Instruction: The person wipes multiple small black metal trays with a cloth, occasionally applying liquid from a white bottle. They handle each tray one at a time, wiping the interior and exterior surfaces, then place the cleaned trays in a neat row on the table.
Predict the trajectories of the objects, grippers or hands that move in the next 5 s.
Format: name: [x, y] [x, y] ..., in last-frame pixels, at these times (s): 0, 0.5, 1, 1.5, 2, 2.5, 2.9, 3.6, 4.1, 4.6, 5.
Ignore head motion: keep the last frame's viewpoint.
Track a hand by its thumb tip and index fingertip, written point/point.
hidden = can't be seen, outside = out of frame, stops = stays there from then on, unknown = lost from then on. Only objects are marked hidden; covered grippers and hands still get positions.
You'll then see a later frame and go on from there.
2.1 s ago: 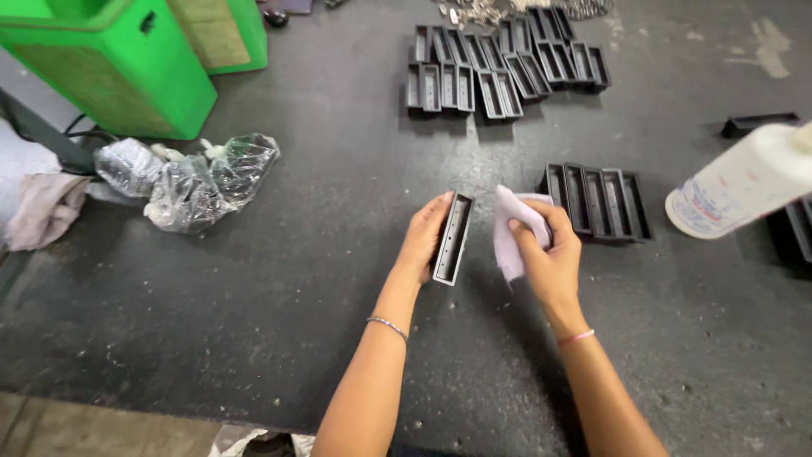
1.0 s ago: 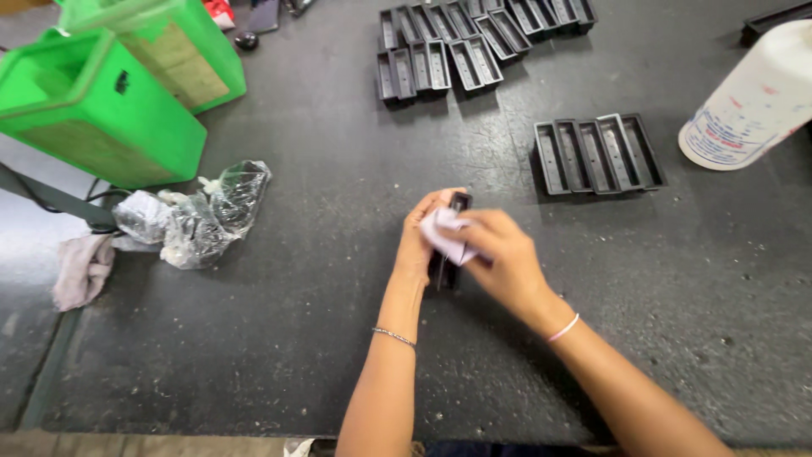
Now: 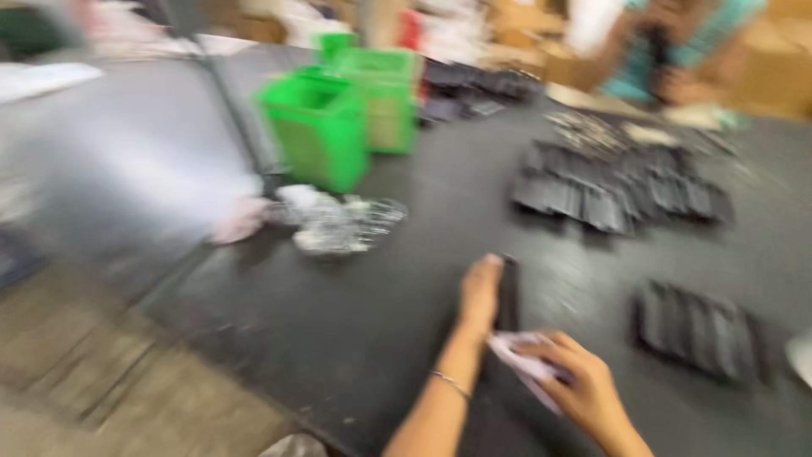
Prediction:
black rectangular tray: [507, 298] [508, 301] [545, 356] [500, 308] [523, 332] [539, 365] [516, 319] [481, 303] [475, 295] [511, 322] [550, 358]
pale lilac cloth: [527, 362] [520, 343] [585, 326] [515, 368] [599, 339] [589, 330] [514, 373] [559, 344] [521, 343] [583, 337] [595, 332]
left hand: [493, 263]/[500, 263] [496, 267]/[512, 270] [551, 301]/[564, 313] [496, 264]/[503, 280] [527, 288]/[538, 297] [555, 315]/[564, 319] [515, 278]/[525, 281] [445, 262]/[480, 270] [444, 265]/[471, 271] [484, 274]/[507, 286] [548, 308]/[556, 320]
right hand: [538, 377]/[525, 350] [521, 364]/[522, 337] [580, 344]/[587, 319] [521, 385]/[513, 358] [597, 335]/[601, 315] [589, 340]/[595, 316] [520, 391]/[508, 369] [556, 344]/[558, 326] [522, 364]/[529, 334] [577, 341]/[588, 319] [592, 342]/[606, 320]

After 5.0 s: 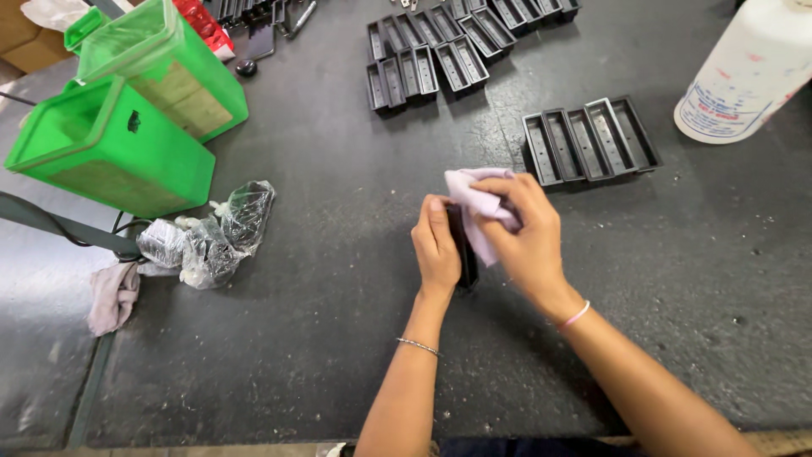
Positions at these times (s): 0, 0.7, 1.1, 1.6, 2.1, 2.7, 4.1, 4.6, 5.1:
black rectangular tray: [463, 246] [446, 243] [428, 237] [429, 236] [428, 233] [421, 227] [460, 218] [435, 207] [413, 204]
pale lilac cloth: [480, 203] [496, 198] [491, 199] [487, 201] [486, 205] [464, 238] [505, 182] [428, 249] [452, 238]
left hand: [436, 202]/[454, 206] [407, 197]/[441, 207] [398, 195]/[436, 203] [400, 197]/[434, 205] [395, 199]/[431, 205] [381, 198]/[404, 196] [443, 204]/[464, 184] [414, 204]/[429, 178] [392, 197]/[409, 171]
right hand: [482, 214]/[483, 186] [496, 200]/[497, 175] [490, 201]/[491, 178] [486, 203]/[488, 181] [484, 206]/[485, 185] [461, 226]/[454, 215] [503, 190]/[507, 163] [444, 265]/[427, 241] [460, 244]/[442, 221]

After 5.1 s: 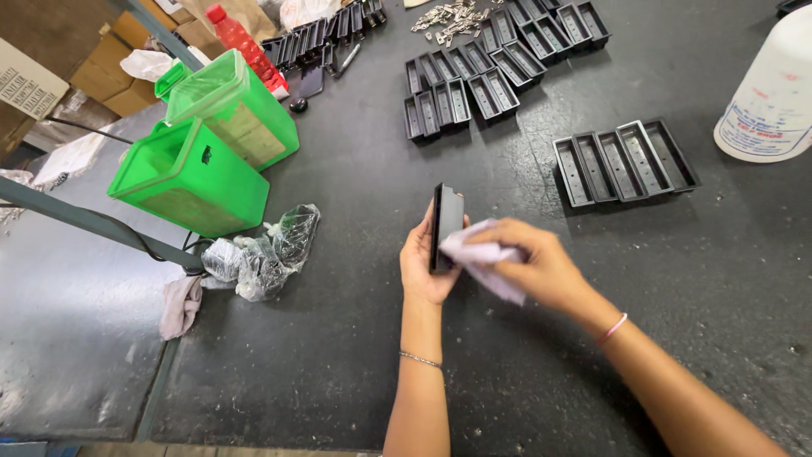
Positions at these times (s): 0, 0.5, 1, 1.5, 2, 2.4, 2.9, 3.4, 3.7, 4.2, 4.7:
black rectangular tray: [445, 226] [459, 226] [452, 237] [493, 255] [469, 237] [426, 235] [434, 239] [486, 273] [454, 245] [437, 244] [425, 237]
pale lilac cloth: [482, 258] [529, 217] [529, 218] [524, 212] [472, 251] [467, 286] [501, 233] [489, 228] [465, 314] [503, 284] [518, 245]
left hand: [425, 219]/[442, 194] [446, 223]/[452, 197] [439, 216]/[461, 208] [478, 217]/[493, 204] [444, 218]/[465, 204] [393, 214]/[413, 194] [408, 212]/[435, 216] [472, 221]/[488, 217] [439, 210]/[458, 221] [421, 208]/[446, 216] [409, 208]/[435, 211]
right hand: [490, 263]/[472, 241] [526, 212]/[525, 192] [525, 211]/[524, 193] [523, 219]/[521, 192] [494, 268]/[468, 245] [490, 297]/[460, 286] [505, 249]/[490, 225] [502, 249]/[484, 221] [482, 320]/[451, 308] [511, 292]/[485, 281] [517, 249]/[506, 234]

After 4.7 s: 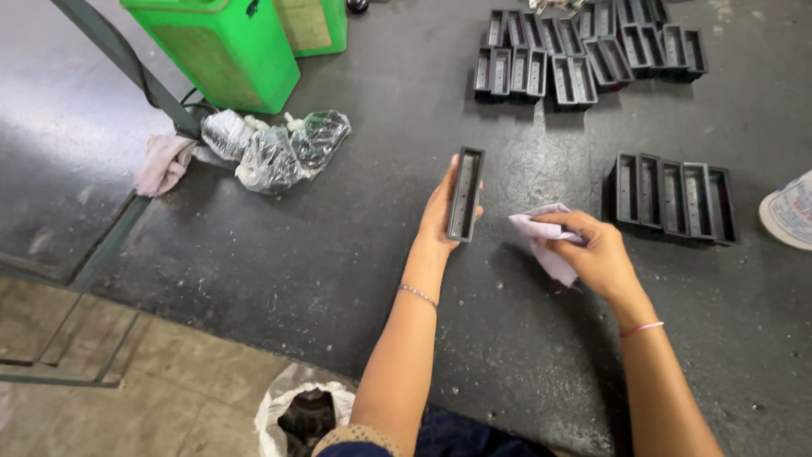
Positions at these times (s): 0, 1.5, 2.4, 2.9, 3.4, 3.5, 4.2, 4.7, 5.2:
black rectangular tray: [466, 194] [444, 106] [465, 69] stops
black rectangular tray: [625, 189] [625, 189] [625, 189] [625, 189] [566, 209] [540, 206] [514, 200] stops
pale lilac cloth: [546, 237] [544, 233] [644, 205] [725, 207] [701, 203] [701, 202] outside outside outside
white plastic bottle: [789, 213] [789, 213] [789, 213] [789, 213] [789, 213] [789, 213] [789, 213] outside outside
left hand: [451, 161]/[473, 174] [452, 122]/[428, 117] [492, 136]/[465, 95] [609, 243]/[609, 210] [534, 224]/[521, 214] [510, 216]/[502, 202] [464, 172]/[457, 163] stops
right hand: [543, 240]/[538, 222] [542, 230]/[540, 212] [657, 204]/[671, 181] [737, 205]/[763, 192] [711, 199]/[732, 185] [713, 199]/[731, 183] outside outside outside

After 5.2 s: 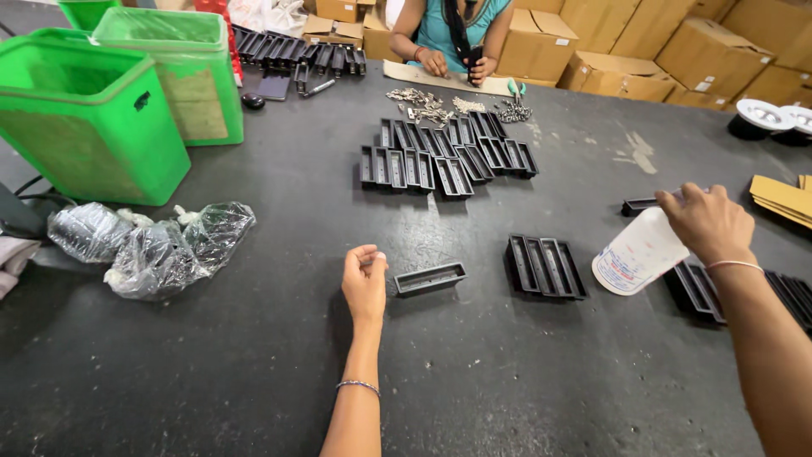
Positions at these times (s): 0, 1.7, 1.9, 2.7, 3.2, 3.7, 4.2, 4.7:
black rectangular tray: [429, 279] [429, 279] [429, 279] [426, 281] [404, 293] [436, 319] [430, 320] [426, 311]
pale lilac cloth: [680, 197] hidden [714, 207] [504, 300] [490, 307] [485, 294] [436, 318] [426, 333]
white plastic bottle: [641, 250] hidden [661, 256] [685, 265] stops
left hand: [380, 255]/[373, 249] [369, 250]/[367, 245] [358, 254]/[356, 249] [409, 299]/[400, 275] [386, 257]/[397, 269] [432, 276]/[442, 285] [424, 280]/[432, 284] [418, 275]/[427, 281]

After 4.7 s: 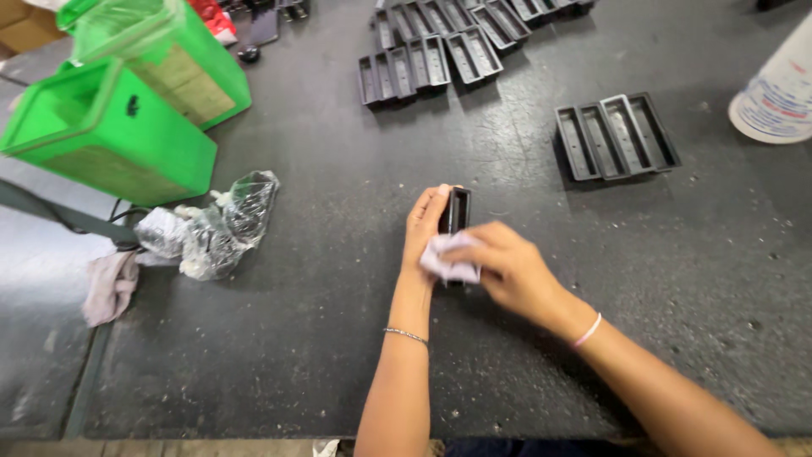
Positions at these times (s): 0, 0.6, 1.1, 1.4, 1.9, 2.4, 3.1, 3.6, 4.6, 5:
black rectangular tray: [457, 228] [434, 231] [466, 257] [457, 250] [449, 263] [432, 229] [410, 226] [473, 261] [422, 226] [455, 219]
pale lilac cloth: [452, 256] [511, 204] [493, 207] [479, 222] [480, 227] [452, 266] [495, 227] [497, 208] [474, 241] [452, 246]
left hand: [444, 190]/[457, 193] [419, 181]/[440, 189] [466, 198]/[475, 209] [452, 193]/[459, 208] [463, 204]/[464, 222] [413, 187]/[421, 203] [383, 181]/[408, 187] [469, 196]/[474, 205] [398, 181]/[419, 191] [437, 184]/[443, 199]
right hand: [477, 268]/[451, 255] [514, 214]/[496, 192] [522, 221]/[494, 201] [512, 238]/[480, 220] [510, 237]/[480, 224] [478, 276]/[449, 264] [495, 227]/[484, 212] [507, 226]/[494, 200] [496, 257]/[469, 243] [472, 263]/[451, 246]

